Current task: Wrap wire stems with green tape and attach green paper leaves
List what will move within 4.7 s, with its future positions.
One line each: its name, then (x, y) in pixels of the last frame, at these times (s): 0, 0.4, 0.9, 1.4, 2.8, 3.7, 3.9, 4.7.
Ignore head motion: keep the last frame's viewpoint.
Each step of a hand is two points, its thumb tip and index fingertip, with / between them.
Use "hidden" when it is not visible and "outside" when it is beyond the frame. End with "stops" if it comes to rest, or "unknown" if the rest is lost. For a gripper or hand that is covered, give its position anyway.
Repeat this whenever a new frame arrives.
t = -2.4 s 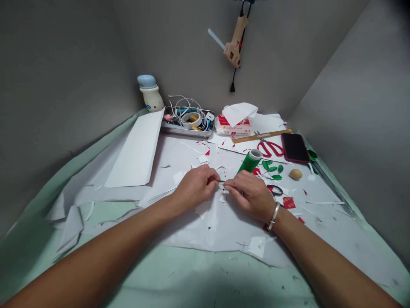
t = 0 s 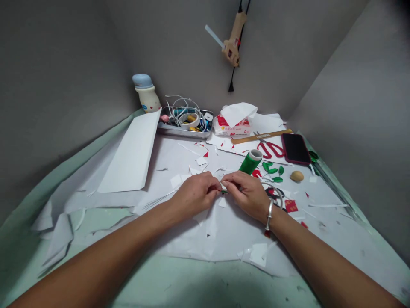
green-wrapped paper leaf strip: (223, 189) (223, 177) (227, 192) (227, 193) (224, 180) (227, 193) (226, 183) (219, 183)
left hand: (217, 191)/(221, 194) (219, 180)/(220, 182) (224, 195)/(227, 198) (220, 195)/(224, 198) (218, 183)/(221, 184) (219, 194)/(224, 196) (220, 186)/(223, 187) (213, 185)/(218, 187)
right hand: (226, 183)/(221, 186) (228, 186)/(224, 189) (230, 183)/(226, 187) (228, 185)/(225, 189) (227, 187)/(222, 189) (228, 185)/(224, 187) (229, 183)/(224, 187) (224, 192)/(219, 194)

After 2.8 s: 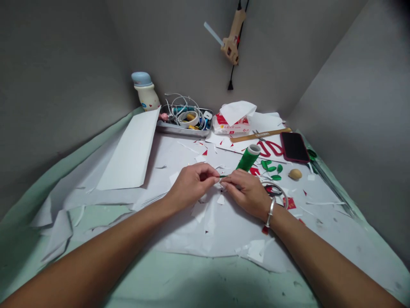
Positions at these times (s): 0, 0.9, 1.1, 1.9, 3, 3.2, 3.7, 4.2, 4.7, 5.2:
green-wrapped paper leaf strip: (222, 177) (225, 189) (224, 180) (218, 180) (222, 178) (219, 179) (221, 176) (224, 178) (225, 188) (225, 190)
left hand: (217, 179)/(219, 181) (218, 191)/(222, 193) (218, 183)/(221, 184) (211, 182)/(216, 184) (215, 179)/(219, 180) (211, 181)/(216, 183) (214, 177)/(217, 178) (218, 180)/(219, 182) (220, 189)/(223, 191) (218, 191)/(221, 193)
right hand: (225, 184)/(220, 186) (226, 181)/(222, 184) (227, 180)/(222, 183) (222, 189)/(217, 190) (223, 189)/(218, 191) (221, 192)/(218, 193) (221, 191)/(217, 193) (225, 184)/(220, 188) (227, 179)/(223, 183) (227, 181)/(222, 184)

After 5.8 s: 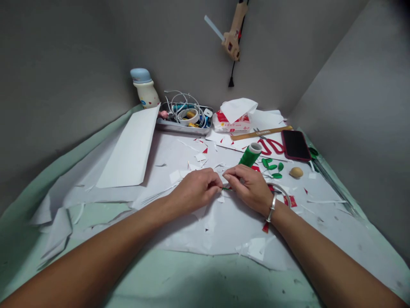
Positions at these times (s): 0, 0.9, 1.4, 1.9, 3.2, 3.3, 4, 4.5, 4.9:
green-wrapped paper leaf strip: (225, 187) (219, 172) (224, 177) (224, 186) (223, 174) (222, 175) (224, 187) (217, 177) (220, 172)
left hand: (218, 188)/(221, 191) (213, 174)/(216, 176) (219, 179)/(220, 181) (218, 188)/(221, 190) (218, 177)/(221, 176) (218, 178)/(220, 179) (217, 189)/(221, 191) (210, 179)/(215, 181) (213, 173)/(216, 177)
right hand: (228, 176)/(224, 180) (221, 187)/(217, 190) (227, 178)/(222, 183) (226, 178)/(223, 181) (224, 178)/(220, 183) (223, 179)/(219, 183) (226, 178)/(222, 182) (221, 186)/(218, 188) (222, 185)/(218, 188)

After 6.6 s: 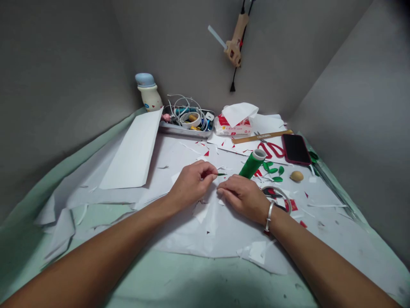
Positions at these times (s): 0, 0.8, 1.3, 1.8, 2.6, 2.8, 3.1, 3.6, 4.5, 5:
green-wrapped paper leaf strip: (220, 175) (227, 189) (225, 188) (220, 182) (227, 183) (220, 177) (228, 186) (228, 190) (220, 180) (222, 176)
left hand: (213, 176)/(217, 179) (219, 190)/(224, 193) (216, 188)/(222, 190) (213, 183)/(218, 185) (219, 184)/(224, 186) (213, 179)/(217, 182) (220, 187)/(224, 190) (221, 191)/(225, 194) (213, 181)/(217, 183) (214, 176)/(218, 178)
right hand: (221, 191)/(218, 195) (229, 179)/(224, 184) (227, 183)/(223, 186) (224, 189)/(220, 191) (228, 181)/(224, 184) (220, 193)/(218, 197) (230, 178)/(225, 182) (230, 179)/(225, 184) (223, 192)/(220, 196) (221, 194)/(219, 198)

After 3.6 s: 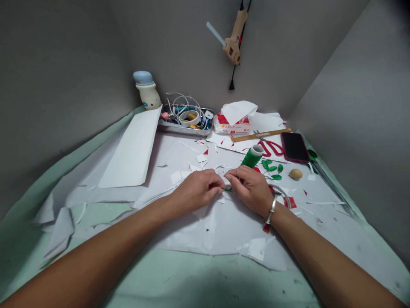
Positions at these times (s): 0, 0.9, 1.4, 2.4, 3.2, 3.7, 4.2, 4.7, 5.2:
green thread spool: (252, 157) (248, 162) (248, 163) (246, 159) (246, 158) (245, 160) (248, 159) (247, 156) (246, 156)
green-wrapped paper leaf strip: (227, 188) (219, 178) (220, 174) (220, 176) (220, 184) (218, 174) (222, 172) (226, 178) (227, 187)
left hand: (220, 189)/(224, 192) (212, 179)/(216, 181) (213, 174)/(216, 176) (214, 178)/(217, 181) (214, 184)/(218, 186) (211, 175)/(214, 177) (215, 173)/(217, 175) (221, 179)/(223, 181) (220, 187)/(224, 190)
right hand: (229, 177)/(224, 181) (221, 190)/(219, 193) (220, 192)/(218, 196) (222, 190)/(221, 196) (223, 185)/(220, 188) (221, 189)/(218, 191) (222, 188)/(219, 191) (227, 180)/(224, 184) (229, 178)/(225, 182)

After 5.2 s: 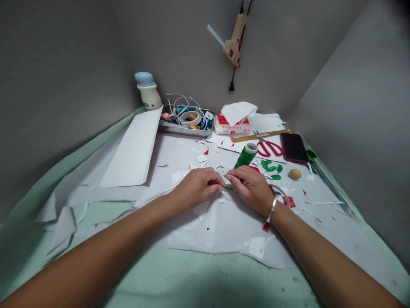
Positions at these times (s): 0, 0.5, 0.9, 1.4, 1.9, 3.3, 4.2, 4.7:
green-wrapped paper leaf strip: (227, 187) (226, 188) (220, 174) (223, 173) (227, 178) (220, 175) (226, 173) (227, 172)
left hand: (220, 186)/(225, 189) (217, 187)/(222, 190) (213, 176)/(216, 178) (216, 174)/(218, 176) (221, 179)/(223, 181) (213, 176)/(217, 178) (220, 176)/(223, 175) (222, 179)/(223, 173)
right hand: (229, 177)/(225, 181) (227, 180)/(224, 183) (221, 189)/(218, 192) (221, 189)/(219, 193) (227, 180)/(223, 184) (221, 191)/(219, 193) (226, 178)/(223, 183) (227, 177)/(225, 183)

